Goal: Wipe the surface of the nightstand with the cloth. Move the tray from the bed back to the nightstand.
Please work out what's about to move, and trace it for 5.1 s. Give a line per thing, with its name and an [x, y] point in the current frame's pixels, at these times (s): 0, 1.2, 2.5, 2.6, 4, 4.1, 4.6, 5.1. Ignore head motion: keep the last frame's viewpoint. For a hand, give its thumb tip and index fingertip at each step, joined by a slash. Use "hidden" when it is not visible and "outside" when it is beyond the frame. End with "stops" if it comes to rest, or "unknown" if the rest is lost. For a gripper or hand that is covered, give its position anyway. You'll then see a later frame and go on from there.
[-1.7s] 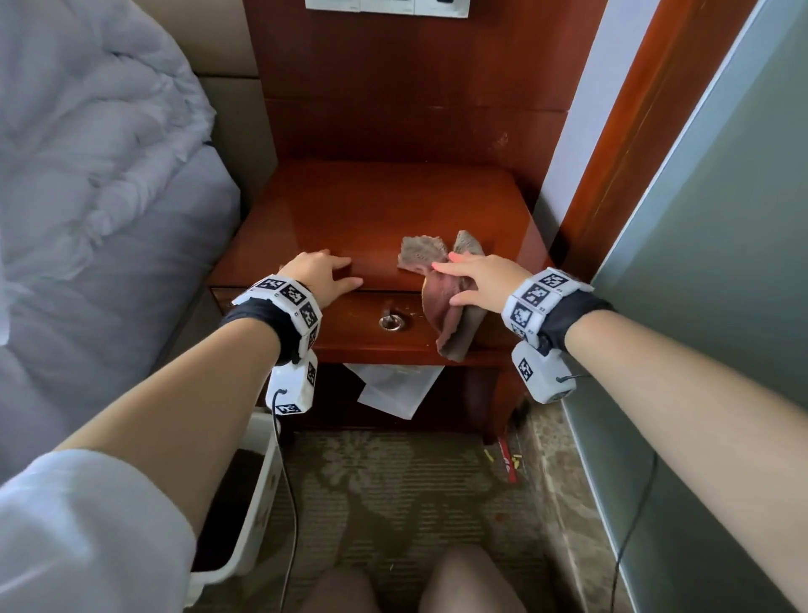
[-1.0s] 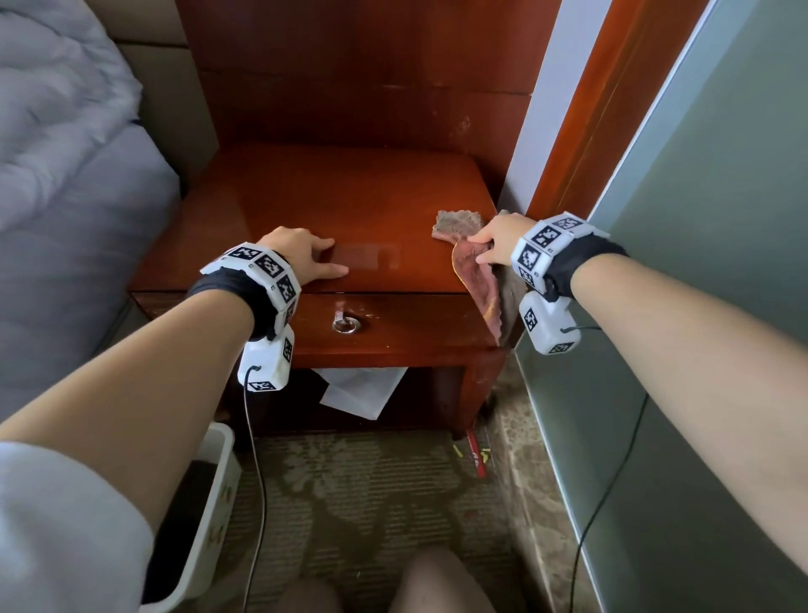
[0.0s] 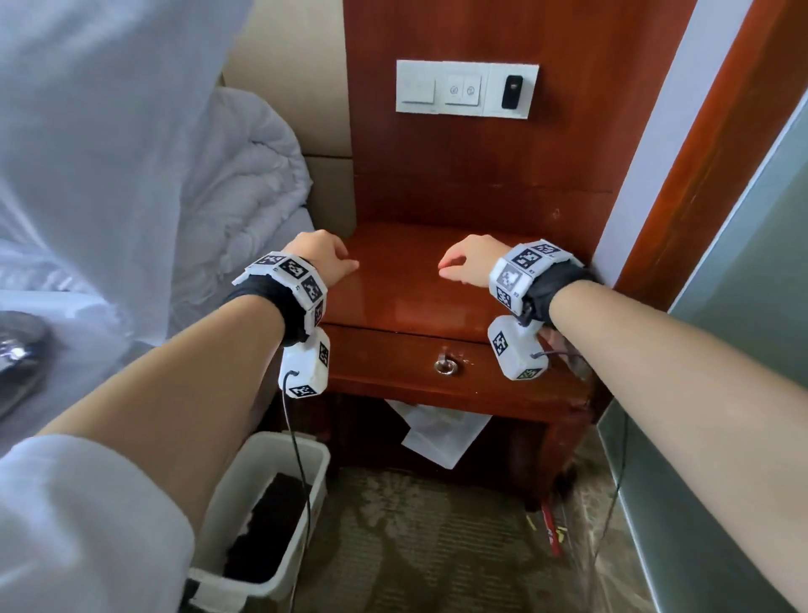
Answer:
round metal tray with glass, sign and sachets: [18, 358] outside outside outside [358, 285] [375, 282] [394, 247] [395, 239]
left hand: [358, 261]/[347, 260] outside unknown
right hand: [439, 268]/[439, 268] outside/[34, 381] [49, 408]/[38, 418] [70, 400]/[55, 410] [450, 277]/[457, 272] [461, 280]/[465, 273] [455, 250]/[450, 244] [451, 241]/[446, 236]

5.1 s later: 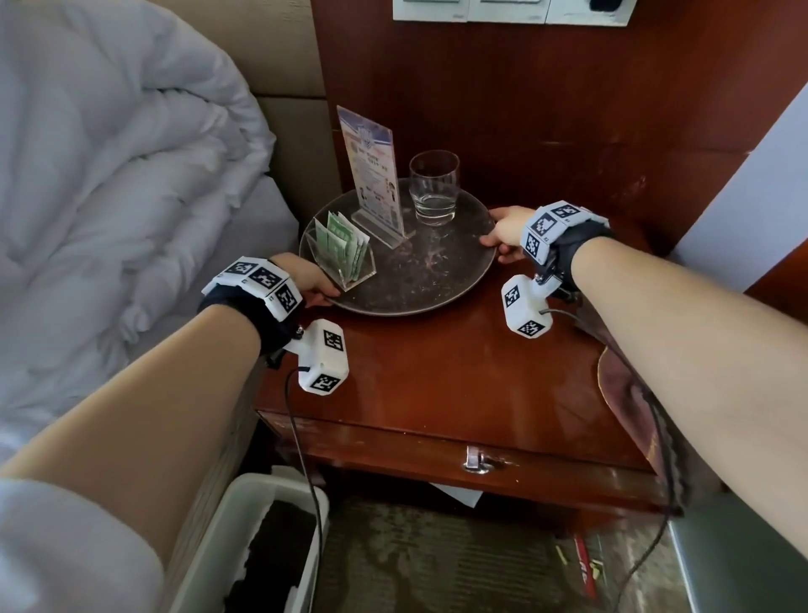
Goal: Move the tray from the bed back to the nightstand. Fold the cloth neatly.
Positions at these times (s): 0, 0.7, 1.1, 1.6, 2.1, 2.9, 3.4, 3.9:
pink and brown cloth: [644, 411] [644, 411] [644, 411] [644, 411] [670, 403] [651, 379] [654, 426] [638, 292]
round metal tray with glass, sign and sachets: [399, 249] [394, 256] [396, 271] stops
left hand: [330, 297]/[331, 295] [307, 265]/[270, 249] [410, 293]/[377, 271] [577, 381]/[602, 364] [673, 389]/[649, 341] [580, 347]/[562, 315] [550, 386]/[568, 386] [547, 201]/[559, 197]
right hand: [482, 240]/[474, 228] [488, 249]/[492, 234] [591, 316]/[583, 312] [700, 450]/[697, 438] [673, 485]/[684, 435] [726, 441]/[711, 429] [804, 458]/[792, 444] outside

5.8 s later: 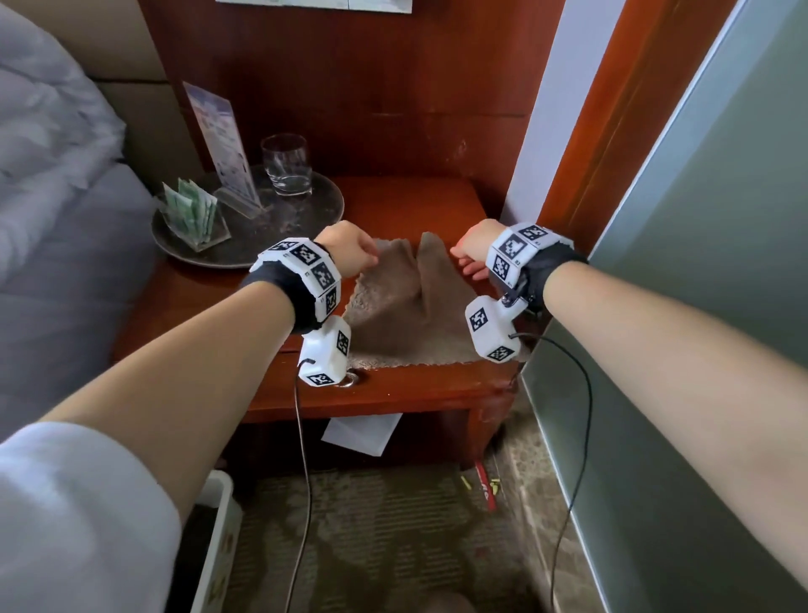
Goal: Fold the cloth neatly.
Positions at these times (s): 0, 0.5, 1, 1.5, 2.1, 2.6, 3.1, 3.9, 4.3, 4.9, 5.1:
pink and brown cloth: [410, 307] [409, 308] [422, 298] [416, 302] [427, 300] [422, 300] [424, 300] [433, 300] stops
left hand: [374, 257]/[380, 253] [372, 269]/[366, 258] [359, 278]/[343, 263] [355, 268]/[339, 253] [402, 294]/[387, 260] [383, 305]/[376, 264] [382, 304]/[377, 264] [410, 311]/[391, 268] [410, 306]/[400, 267] [388, 353]/[392, 289] [373, 372]/[387, 303]
right hand: [454, 252]/[451, 255] [428, 237]/[438, 231] [455, 222]/[473, 228] [450, 237]/[478, 228] [487, 275]/[484, 257] [483, 269]/[498, 261] [502, 273]/[495, 254] [497, 301]/[519, 253] [496, 304]/[527, 251] [522, 298]/[550, 324] [519, 321]/[530, 368]

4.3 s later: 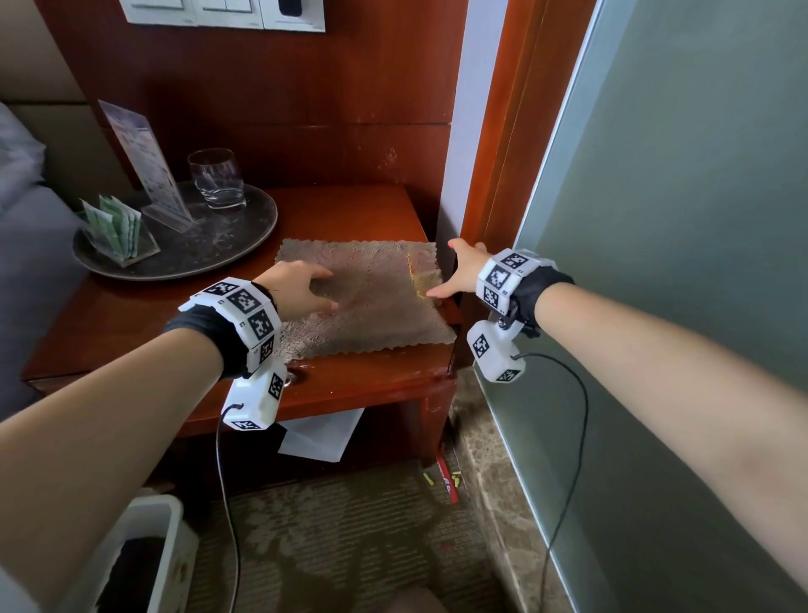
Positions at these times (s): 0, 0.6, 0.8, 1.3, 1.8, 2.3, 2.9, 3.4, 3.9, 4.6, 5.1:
pink and brown cloth: [364, 297] [360, 297] [361, 298] [369, 279] [363, 299] [360, 266] [357, 261] [354, 274] [357, 318] [360, 325] [351, 325]
left hand: [340, 302]/[331, 267] [320, 348]/[323, 288] [308, 368]/[319, 301] [282, 300]/[297, 292] [290, 330]/[300, 331] [292, 229]/[308, 230] [303, 242]/[307, 240] [289, 299]/[301, 292] [276, 348]/[291, 342] [297, 344]/[288, 347] [256, 326]/[258, 322]
right hand: [425, 296]/[453, 245] [446, 286]/[473, 308] [445, 308]/[457, 350] [465, 278]/[464, 298] [455, 319]/[463, 329] [443, 242]/[445, 247] [418, 238]/[426, 245] [429, 282]/[417, 289] [438, 327]/[427, 331] [435, 339]/[432, 338] [434, 314]/[440, 321]

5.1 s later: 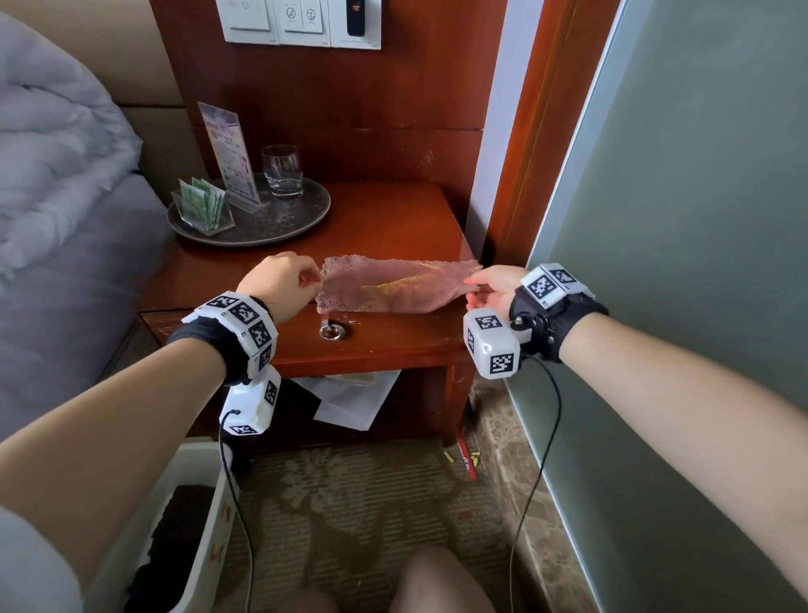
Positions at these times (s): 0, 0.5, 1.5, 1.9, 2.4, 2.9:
pink and brown cloth: [396, 284] [350, 280] [358, 284] [378, 294] [258, 293] [160, 420]
left hand: [319, 279]/[321, 278] [286, 270]/[288, 268] [322, 292]/[331, 285] [326, 298]/[322, 292] [225, 298]/[268, 329] [105, 439]/[111, 406]
right hand: [466, 281]/[472, 284] [332, 268]/[314, 287] [387, 280]/[397, 278] [387, 273]/[390, 267] [256, 258]/[254, 236] [183, 392]/[181, 380]

